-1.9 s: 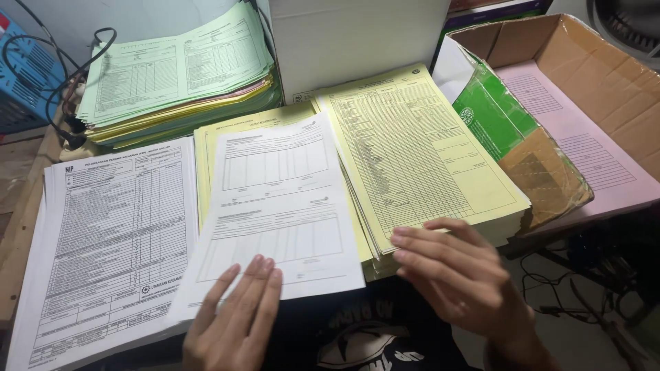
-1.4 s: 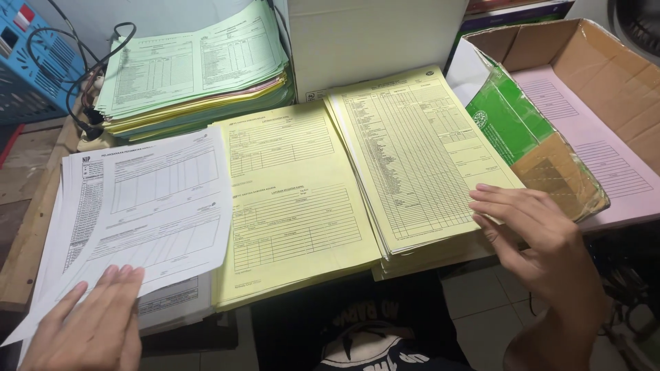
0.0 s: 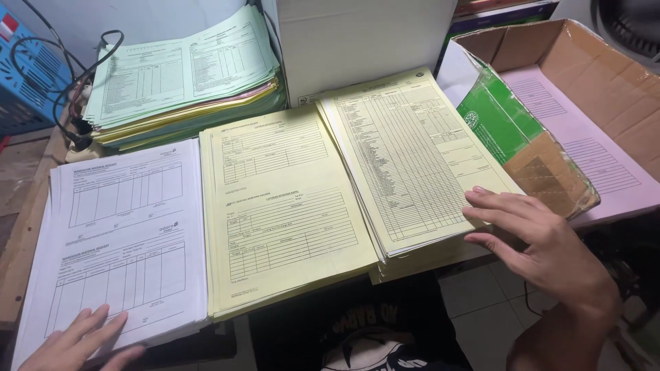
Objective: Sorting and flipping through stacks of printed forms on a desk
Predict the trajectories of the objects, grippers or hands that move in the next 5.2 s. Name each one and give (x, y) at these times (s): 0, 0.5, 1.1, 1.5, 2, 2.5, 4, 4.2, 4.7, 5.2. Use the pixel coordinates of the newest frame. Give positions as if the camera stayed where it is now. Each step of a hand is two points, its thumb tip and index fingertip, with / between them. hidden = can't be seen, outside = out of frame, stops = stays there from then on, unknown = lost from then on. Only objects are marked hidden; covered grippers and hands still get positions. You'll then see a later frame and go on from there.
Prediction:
yellow checklist form with dense grid: (415, 156) (414, 153) (398, 154) (321, 191) (283, 201) stops
right hand: (471, 243)/(461, 211) (501, 223)/(480, 212) (486, 220)/(449, 207) (383, 259)/(354, 252) (340, 268)/(313, 255) (315, 288)/(311, 258) (472, 236)/(463, 202) (482, 235)/(464, 212) (492, 216)/(479, 209) (492, 214)/(491, 216)

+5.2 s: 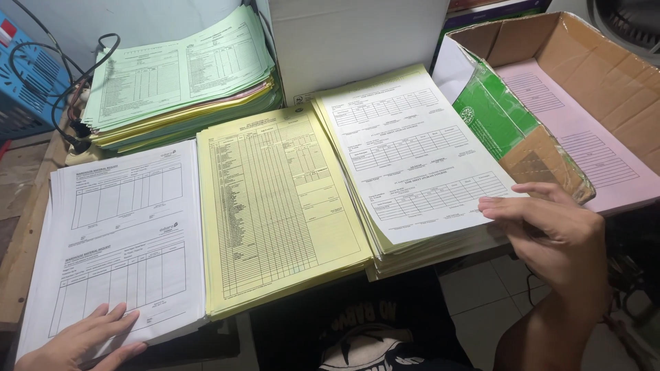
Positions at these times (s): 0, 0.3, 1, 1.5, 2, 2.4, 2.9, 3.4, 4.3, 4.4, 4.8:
right hand: (488, 211)/(487, 213) (513, 220)/(475, 199) (508, 222)/(472, 204) stops

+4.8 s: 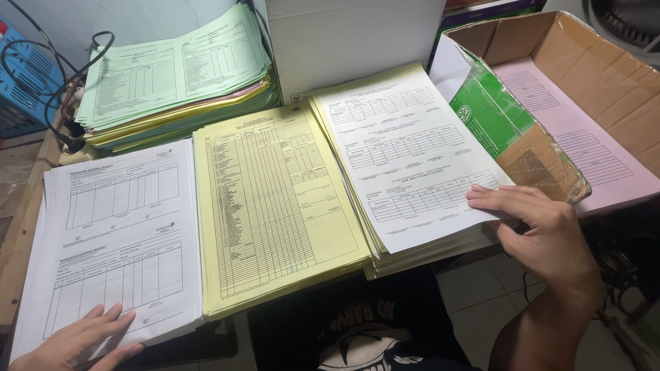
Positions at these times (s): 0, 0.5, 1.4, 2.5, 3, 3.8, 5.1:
white form with three tables: (411, 157) (411, 157) (412, 157) (401, 152) (329, 192) (271, 215) (268, 213)
left hand: (140, 349)/(136, 313) (139, 350)/(135, 313) (141, 349)/(136, 312) (143, 351)/(135, 311) (300, 324)/(313, 313) (286, 284)/(294, 278) (287, 285)/(293, 279)
right hand: (505, 221)/(471, 204) (506, 221)/(470, 203) (504, 220)/(470, 203) (505, 211)/(469, 197) (385, 260)/(367, 253) (397, 263)/(391, 245) (453, 238)/(444, 220)

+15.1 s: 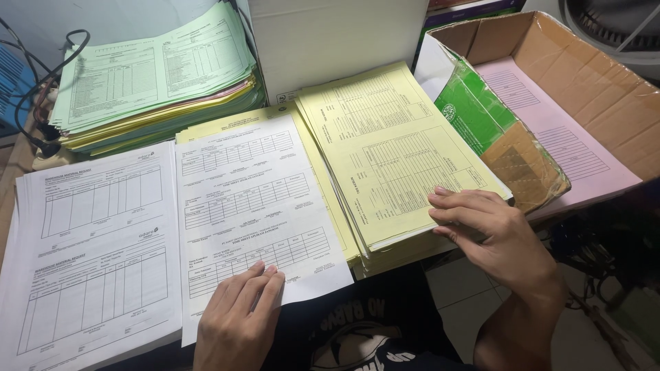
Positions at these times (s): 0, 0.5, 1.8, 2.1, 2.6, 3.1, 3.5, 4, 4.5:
white form with three tables: (254, 213) (254, 214) (254, 214) (253, 212) (164, 225) (112, 244) (110, 248) (115, 249) (104, 250)
left hand: (278, 282)/(282, 278) (278, 284)/(281, 278) (279, 282)/(282, 277) (266, 286)/(280, 276) (127, 333)/(165, 274) (90, 368)/(107, 314) (99, 360)/(121, 321) (107, 361)/(125, 317) (140, 352)/(121, 321)
right hand: (435, 230)/(429, 216) (435, 231)/(428, 217) (434, 231)/(426, 215) (434, 231)/(427, 215) (436, 232)/(428, 216) (439, 229)/(432, 216) (445, 228)/(437, 213) (450, 226)/(442, 209) (444, 225)/(438, 218)

